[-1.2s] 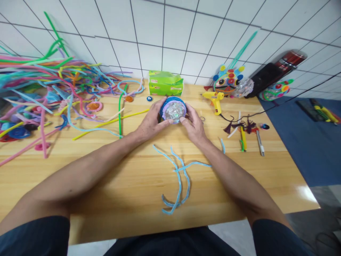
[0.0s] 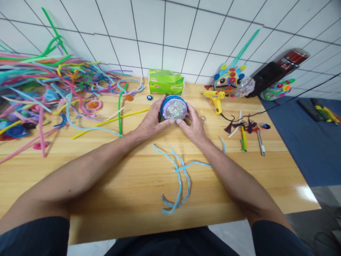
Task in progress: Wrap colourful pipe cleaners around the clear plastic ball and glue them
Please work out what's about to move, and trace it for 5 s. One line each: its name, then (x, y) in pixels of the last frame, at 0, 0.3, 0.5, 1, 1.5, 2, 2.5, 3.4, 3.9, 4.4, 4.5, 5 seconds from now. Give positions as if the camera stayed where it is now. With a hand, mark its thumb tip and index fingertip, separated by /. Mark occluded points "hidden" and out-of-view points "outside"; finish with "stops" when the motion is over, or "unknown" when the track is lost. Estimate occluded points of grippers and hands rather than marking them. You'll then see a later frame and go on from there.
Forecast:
left hand: (173, 124)/(167, 96) (174, 123)/(168, 96) (174, 123)/(168, 96) (174, 123)/(168, 96) (174, 124)/(169, 97) (174, 123)/(169, 97) (173, 123)/(168, 96) (174, 124)/(168, 96) (173, 119)/(168, 96) (172, 118)/(168, 96) stops
right hand: (176, 120)/(183, 102) (176, 120)/(183, 102) (176, 120)/(183, 102) (176, 120)/(183, 102) (176, 120)/(183, 102) (176, 120)/(183, 102) (175, 120)/(182, 102) (177, 120)/(184, 102) (191, 112)/(188, 116) (164, 148)/(153, 150) (162, 153)/(151, 160) (232, 87)/(230, 104)

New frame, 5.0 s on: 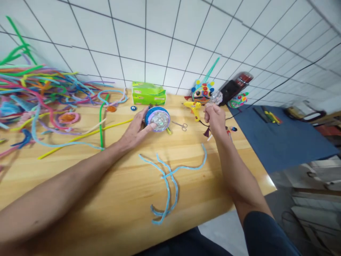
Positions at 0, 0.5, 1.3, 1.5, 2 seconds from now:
left hand: (155, 126)/(150, 108) (151, 121)/(150, 108) (147, 104)/(149, 105) stops
right hand: (205, 100)/(205, 113) (190, 97)/(190, 102) (153, 89)/(151, 92) (152, 89)/(154, 91) (151, 89)/(151, 90)

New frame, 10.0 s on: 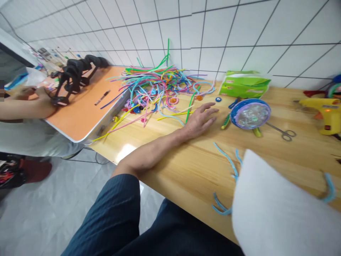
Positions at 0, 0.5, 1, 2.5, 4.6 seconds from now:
white paper tissue: hidden (214, 175) outside (288, 86) (288, 86)
left hand: (215, 119)/(218, 112) (214, 118)/(216, 111) (213, 117)/(216, 112) (212, 117)/(215, 111) (239, 127)/(246, 100)

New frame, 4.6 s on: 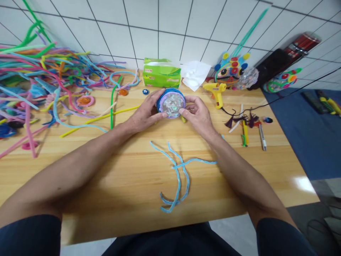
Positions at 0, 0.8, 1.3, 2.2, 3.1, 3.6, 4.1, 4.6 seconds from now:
yellow hot glue gun: (216, 90) (216, 90) (216, 91) (233, 81) (200, 104) (192, 110) stops
left hand: (167, 119)/(167, 91) (171, 117)/(165, 93) (173, 114)/(164, 94) (173, 115)/(168, 91) stops

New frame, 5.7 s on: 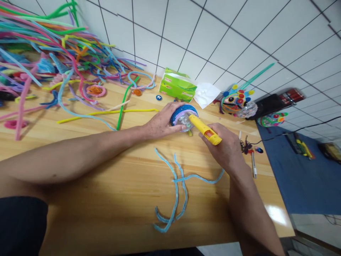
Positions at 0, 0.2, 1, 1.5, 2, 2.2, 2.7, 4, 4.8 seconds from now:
yellow hot glue gun: (206, 129) (206, 129) (206, 128) (204, 130) (206, 129) (217, 126) (214, 128) (220, 125) (218, 124)
left hand: (186, 129)/(187, 104) (187, 129)/(187, 105) (187, 129)/(186, 104) (186, 129)/(186, 104) (181, 129)/(186, 103) (182, 129)/(184, 104) (184, 129)/(183, 104) (182, 123)/(183, 110) (181, 126)/(180, 111)
right hand: (203, 134)/(202, 133) (203, 133)/(203, 132) (202, 133)/(203, 132) (203, 134)/(201, 133) (202, 134)/(203, 133) (203, 132)/(205, 130) (214, 131)/(204, 137) (219, 128)/(211, 137) (213, 129)/(213, 136)

